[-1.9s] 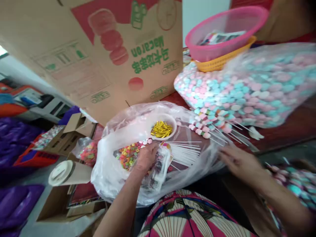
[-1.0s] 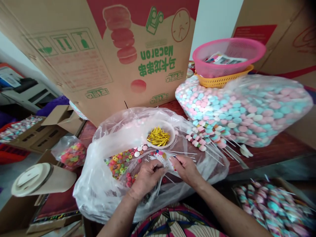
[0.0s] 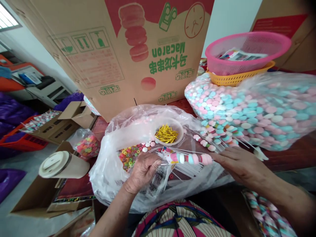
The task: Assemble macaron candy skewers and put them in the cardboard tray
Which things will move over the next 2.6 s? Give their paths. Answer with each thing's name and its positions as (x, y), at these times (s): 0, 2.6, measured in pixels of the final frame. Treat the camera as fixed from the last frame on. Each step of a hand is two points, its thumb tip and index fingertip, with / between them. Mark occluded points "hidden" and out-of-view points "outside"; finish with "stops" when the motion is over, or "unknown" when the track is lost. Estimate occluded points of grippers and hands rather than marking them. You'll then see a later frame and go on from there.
clear printed candy wrapper: (165, 160) (166, 174)
pastel macaron candy skewer: (192, 159) (166, 176)
left hand: (159, 162)/(162, 164) (174, 173)/(175, 179)
right hand: (222, 159)/(206, 157) (171, 165)/(172, 170)

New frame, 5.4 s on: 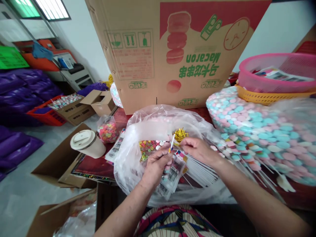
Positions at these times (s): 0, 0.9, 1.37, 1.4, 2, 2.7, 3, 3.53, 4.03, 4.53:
clear printed candy wrapper: (165, 165) (173, 171) (176, 177) (177, 178) (176, 180) (175, 179) (175, 179) (177, 178) (178, 179) (173, 159)
pastel macaron candy skewer: (164, 166) (173, 173) (176, 178) (176, 179) (176, 182) (175, 180) (175, 181) (177, 180) (177, 180) (173, 156)
gold twist tie: (176, 146) (176, 151) (176, 151) (176, 154) (179, 162) (180, 158) (181, 158) (182, 159) (183, 160) hidden
left hand: (174, 154)/(170, 161) (179, 155)/(177, 160) (181, 159)/(181, 160) (181, 160)/(182, 161) (182, 166)/(180, 173) (182, 161)/(179, 155) (183, 161)/(180, 162) (185, 160)/(180, 162) (185, 161)/(182, 164) unknown
right hand: (181, 147)/(181, 150) (179, 157)/(174, 147) (185, 161)/(177, 157) (184, 161)/(175, 156) (181, 168)/(180, 146) (181, 162)/(183, 169) (183, 162)/(182, 167) (183, 162)/(184, 171) (185, 164)/(184, 170) (176, 166)/(178, 172)

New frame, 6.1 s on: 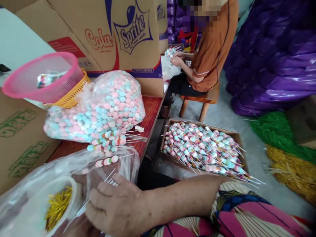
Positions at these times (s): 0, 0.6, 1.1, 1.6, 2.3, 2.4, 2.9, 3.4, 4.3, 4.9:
pastel macaron candy skewer: (107, 161) (107, 161) (107, 161) (107, 161) (107, 161) (107, 161) (107, 161) (113, 165) (90, 217) (88, 236)

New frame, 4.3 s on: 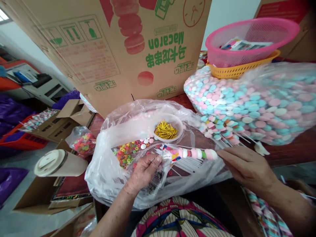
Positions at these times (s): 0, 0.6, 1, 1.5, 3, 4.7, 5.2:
clear printed candy wrapper: (166, 159) (174, 165) (180, 171) (178, 169) (171, 176) (160, 183) (152, 177)
pastel macaron candy skewer: (195, 154) (189, 162) (182, 169) (179, 167) (170, 175) (160, 184) (152, 178)
left hand: (162, 158)/(159, 170) (181, 180)/(175, 164) (190, 188)/(184, 177) (187, 185)/(183, 171) (170, 171)/(168, 181) (167, 171)/(166, 175) (158, 176)/(162, 178)
right hand: (227, 160)/(214, 155) (215, 161)/(205, 162) (203, 161)/(198, 165) (200, 162)/(198, 168) (175, 170)/(162, 161) (170, 171)/(160, 167) (167, 162)/(171, 168)

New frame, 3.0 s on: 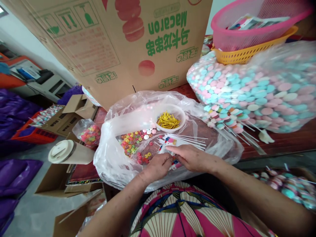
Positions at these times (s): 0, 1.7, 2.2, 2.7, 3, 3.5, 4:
clear printed candy wrapper: (173, 162) (162, 168) (155, 163) (147, 162) (155, 159) (156, 164) (154, 162)
pastel macaron candy skewer: (172, 162) (161, 170) (154, 165) (147, 163) (154, 160) (156, 165) (154, 164)
gold twist tie: hidden hidden hidden (166, 117) (157, 140) (157, 147) (156, 148)
left hand: (172, 157)/(170, 166) (169, 157)/(168, 161) (161, 161)/(164, 164) (148, 149)/(154, 152) (156, 142)/(158, 145) (157, 152)/(158, 156) (155, 149)/(157, 152)
right hand: (177, 157)/(164, 148) (172, 157)/(163, 154) (169, 149)/(173, 154) (167, 118)/(169, 122) (163, 144)/(157, 145) (162, 153)/(150, 137) (159, 149)/(159, 134)

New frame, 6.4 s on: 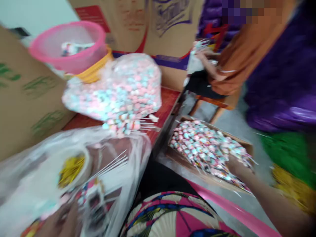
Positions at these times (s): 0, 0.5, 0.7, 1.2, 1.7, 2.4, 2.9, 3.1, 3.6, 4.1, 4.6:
clear printed candy wrapper: (94, 207) (111, 202) (108, 205) (109, 188) (111, 188) (101, 191) (114, 188) (112, 188) (102, 192) (97, 197) (106, 192)
pastel macaron candy skewer: hidden hidden hidden hidden hidden hidden hidden hidden (122, 131) (113, 144) (79, 177)

